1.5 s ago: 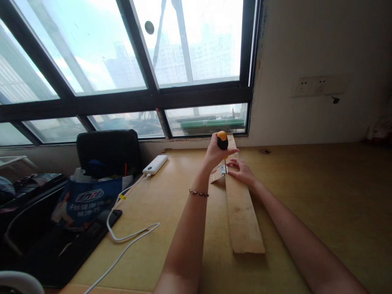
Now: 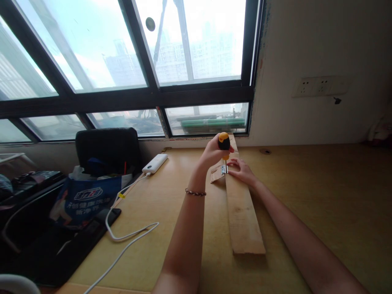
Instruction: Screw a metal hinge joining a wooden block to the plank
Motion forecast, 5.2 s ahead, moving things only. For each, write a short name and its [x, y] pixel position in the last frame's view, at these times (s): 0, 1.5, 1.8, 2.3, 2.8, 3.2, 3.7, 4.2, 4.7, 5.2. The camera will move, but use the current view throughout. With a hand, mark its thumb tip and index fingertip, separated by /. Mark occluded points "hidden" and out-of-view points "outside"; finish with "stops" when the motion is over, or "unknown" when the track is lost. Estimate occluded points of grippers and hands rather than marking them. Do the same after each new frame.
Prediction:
yellow and black screwdriver: [224, 145] [224, 141] [223, 135] [245, 135] [290, 228] [324, 203] [326, 203] [328, 205] stops
left hand: [230, 153]/[229, 142] [231, 143]/[225, 130] [231, 138]/[223, 124] [254, 148]/[246, 127] [289, 244]/[305, 248] [254, 207]/[258, 196] [219, 184]/[220, 184] [218, 186]/[215, 184] [220, 186]/[217, 185] [221, 187]/[218, 185]
right hand: [229, 172]/[230, 161] [228, 172]/[230, 161] [228, 172]/[230, 160] [237, 164]/[238, 158] unknown

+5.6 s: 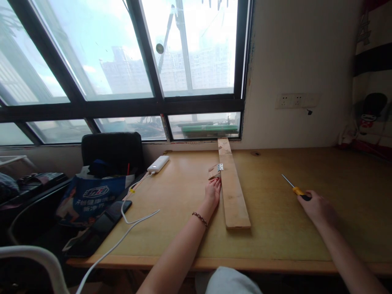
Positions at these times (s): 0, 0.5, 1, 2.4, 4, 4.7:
small wooden block with metal hinge: [214, 171] [214, 171] [214, 170] [212, 168] [219, 164] [229, 166]
left hand: [218, 181]/[214, 180] [217, 180]/[214, 180] [214, 179]/[213, 176] [214, 175]/[211, 169] [226, 178]/[224, 174] [228, 179]/[231, 175]
right hand: [299, 195]/[306, 193] [297, 195]/[304, 194] [299, 189]/[302, 186] [235, 179]/[235, 177] stops

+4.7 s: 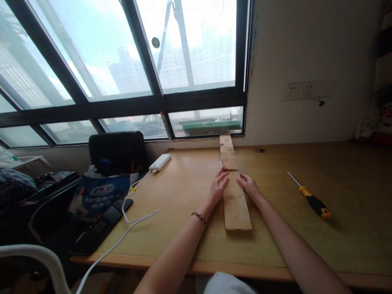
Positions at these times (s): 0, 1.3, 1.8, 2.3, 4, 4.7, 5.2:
small wooden block with metal hinge: [230, 164] [230, 165] [230, 165] [229, 162] [213, 169] stops
left hand: [228, 179]/[231, 174] [222, 175]/[223, 170] [223, 176]/[224, 167] [236, 182]/[237, 172] [211, 171]/[213, 168] [210, 176]/[209, 176] [225, 180]/[227, 179]
right hand: [236, 178]/[236, 175] [239, 173]/[238, 166] [240, 173]/[238, 166] unknown

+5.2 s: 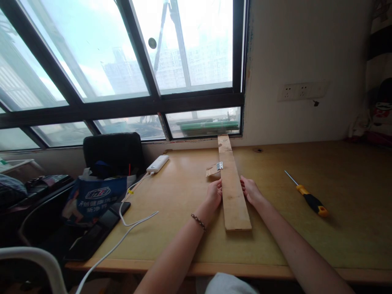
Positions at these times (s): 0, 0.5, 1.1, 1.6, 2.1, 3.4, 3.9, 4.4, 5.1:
long wooden plank: [231, 183] [231, 183] [232, 183] [232, 181] [236, 178] [330, 141] [322, 138] [309, 140] [309, 141]
small wooden block with metal hinge: [212, 171] [212, 171] [211, 172] [212, 169] [213, 164] [291, 132] [293, 131] [285, 132] [286, 135]
left hand: [224, 180]/[226, 179] [224, 186]/[222, 180] [225, 187]/[224, 180] [226, 186]/[224, 178] [229, 184]/[226, 177] [329, 157]/[314, 151] [322, 153]/[321, 147] [306, 159]/[298, 148] [240, 180]/[241, 173]
right hand: [240, 177]/[237, 181] [235, 180]/[233, 182] [237, 182]/[235, 181] [237, 180]/[236, 179] [242, 178]/[240, 176] [333, 153]/[331, 150] [327, 150]/[326, 147] [318, 148]/[317, 146] [323, 149]/[320, 156]

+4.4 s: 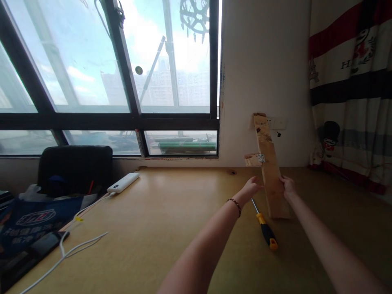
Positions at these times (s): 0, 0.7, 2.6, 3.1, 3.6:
left hand: [263, 189]/[260, 176] [201, 208]/[204, 200] [195, 206]/[199, 211] [190, 203]/[195, 208] [187, 201]/[195, 208]
right hand: [278, 177]/[278, 174] [281, 178]/[280, 185] [184, 211]/[185, 212] [180, 208]/[182, 211] [180, 208]/[183, 210]

